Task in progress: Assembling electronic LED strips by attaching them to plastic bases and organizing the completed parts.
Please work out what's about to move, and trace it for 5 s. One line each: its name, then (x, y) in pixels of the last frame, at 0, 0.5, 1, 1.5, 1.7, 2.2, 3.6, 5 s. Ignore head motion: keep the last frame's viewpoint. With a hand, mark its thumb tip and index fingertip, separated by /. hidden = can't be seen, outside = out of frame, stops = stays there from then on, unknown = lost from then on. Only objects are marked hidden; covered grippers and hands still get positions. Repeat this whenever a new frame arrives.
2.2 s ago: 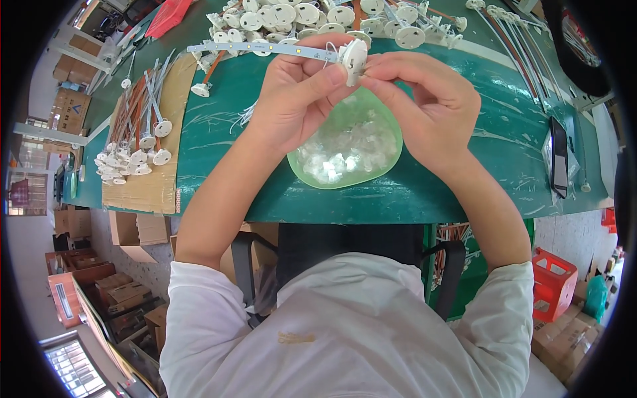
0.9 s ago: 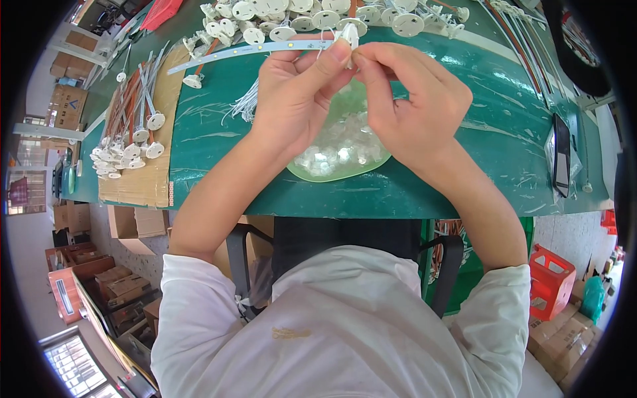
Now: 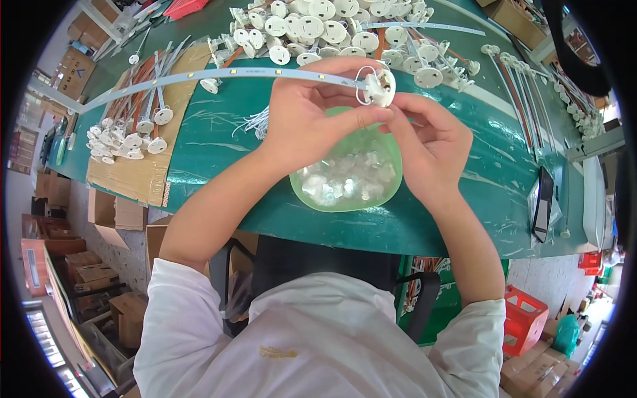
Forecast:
LED strip with round white base: (249, 73) (273, 163) (284, 192) (256, 148) (248, 132) (338, 43) (518, 44) (139, 47)
left hand: (385, 117)/(380, 66) (374, 115)/(386, 75) (376, 116)/(393, 91) (387, 126)/(392, 98) (386, 124)/(391, 96) (378, 134)/(375, 39) (327, 129)/(336, 95) (207, 173)/(197, 172)
right hand: (392, 110)/(390, 99) (396, 118)/(404, 105) (394, 116)/(391, 105) (398, 110)/(397, 101) (404, 104)/(406, 96) (384, 118)/(395, 87) (479, 76)/(478, 76) (143, 69)/(151, 72)

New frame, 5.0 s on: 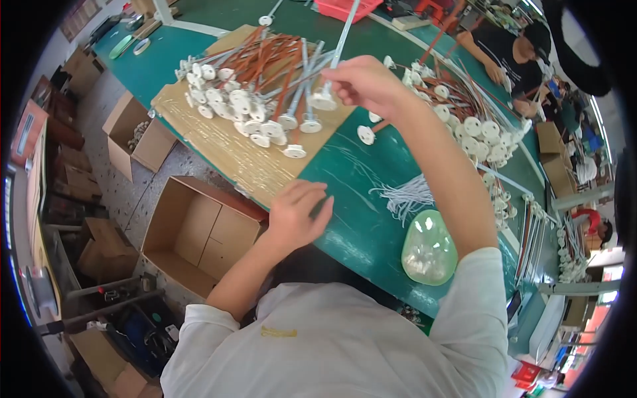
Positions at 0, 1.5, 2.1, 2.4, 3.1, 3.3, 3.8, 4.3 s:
LED strip with round white base: hidden (548, 104) (534, 261) (499, 270) (476, 250) (473, 259) (477, 261) (506, 312)
left hand: (336, 207)/(330, 202) (323, 200)/(321, 198) (418, 277)/(434, 264) (456, 312)/(480, 285) (457, 321)/(473, 302) (454, 320)/(472, 304) (451, 317)/(466, 300) (444, 310)/(457, 303)
right hand: (328, 71)/(334, 82) (527, 135)/(533, 126) (488, 296)/(507, 288) (455, 312)/(485, 306) (443, 311)/(481, 324) (446, 310)/(479, 327) (453, 318)/(474, 321) (475, 311)/(481, 305)

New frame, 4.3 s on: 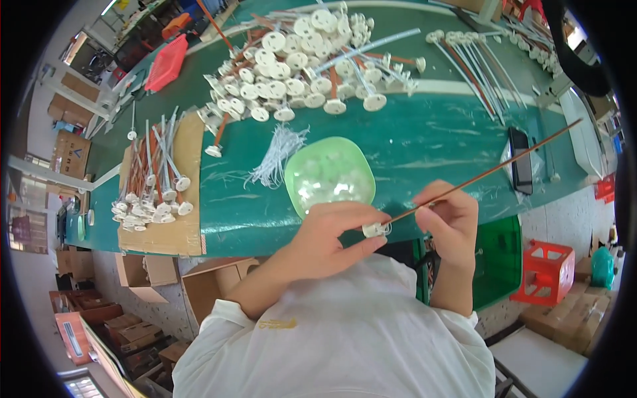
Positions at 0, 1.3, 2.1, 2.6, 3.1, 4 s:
LED strip with round white base: (473, 180) outside (423, 16) (438, 4) outside outside
left hand: (376, 239)/(387, 221) (313, 252)/(299, 239) (311, 259)/(292, 244) (308, 256)/(291, 243) (296, 256)/(290, 246) (295, 269)/(292, 258)
right hand: (421, 212)/(421, 201) outside/(424, 2) (424, 10)/(428, 14) (423, 17)/(426, 19) (411, 27)/(411, 24) outside

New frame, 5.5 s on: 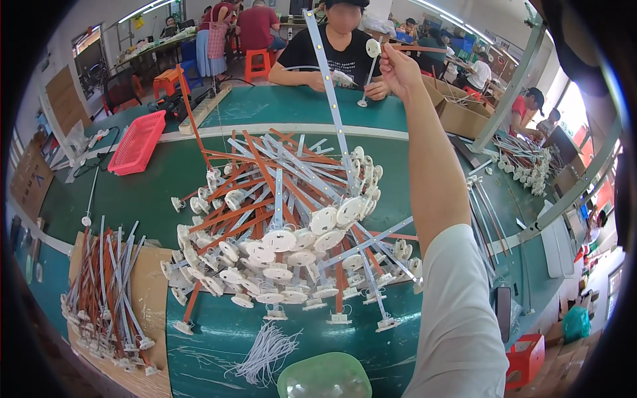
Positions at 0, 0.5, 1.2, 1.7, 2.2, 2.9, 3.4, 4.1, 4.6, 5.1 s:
LED strip with round white base: (406, 48) (407, 52) (418, 93) (418, 93) (418, 93) (418, 93) (418, 93) (418, 93) (418, 93) hidden
LED strip with round white base: (329, 90) (329, 90) (329, 90) (329, 90) (329, 90) (329, 90) (329, 90) (419, 111) (492, 163) (475, 397)
left hand: outside outside outside outside outside outside outside (243, 397)/outside outside outside/(400, 390)
right hand: (388, 44)/(383, 48) (388, 49)/(383, 53) (405, 62)/(405, 66) (437, 386)/(431, 384) outside outside (447, 354)/(444, 353) (386, 150)/(393, 155) (449, 171)/(448, 173) (459, 380)/(453, 372)

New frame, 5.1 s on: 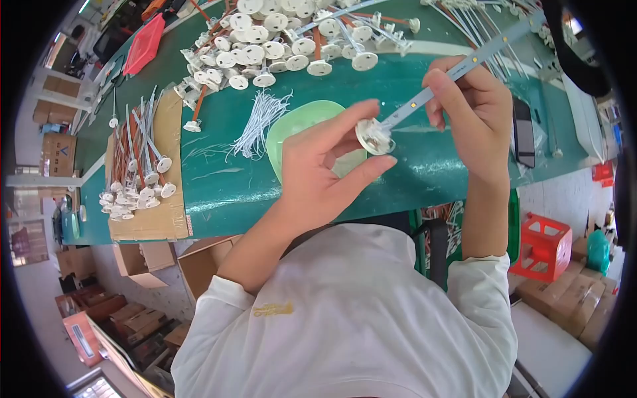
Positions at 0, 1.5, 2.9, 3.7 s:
LED strip with round white base: (453, 75) (414, 124) (453, 170) (456, 162)
left hand: (386, 160)/(374, 106) (355, 169)/(401, 154) (378, 199)/(384, 156) (386, 205)/(392, 165)
right hand: (434, 77)/(427, 73) (408, 196)/(420, 187) (400, 184)/(396, 180) (412, 182)/(406, 179)

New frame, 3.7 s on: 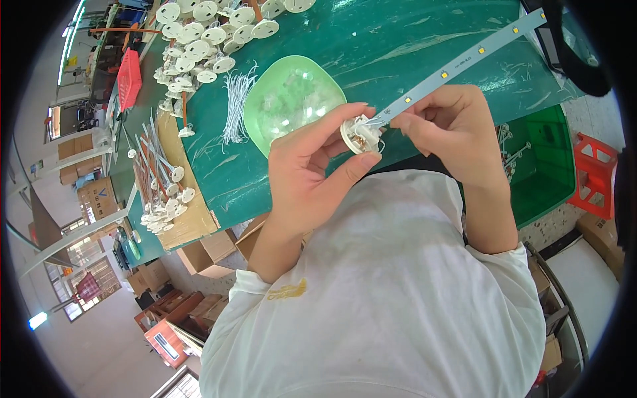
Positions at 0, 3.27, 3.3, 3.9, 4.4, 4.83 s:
LED strip with round white base: (445, 76) (178, 174) (181, 169) (203, 167) (182, 167) (175, 162)
small clear plastic piece: hidden hidden hidden hidden (284, 130) (278, 180)
left hand: (376, 156)/(366, 104) (250, 199)/(234, 163) (251, 198)/(234, 163) (252, 198)/(238, 166) (226, 178)/(222, 145) (200, 186)/(209, 133)
right hand: (403, 118)/(395, 117) (296, 93)/(290, 87) (296, 89)/(290, 83) (303, 99)/(298, 96) (294, 123)/(289, 120) (293, 176)/(282, 174)

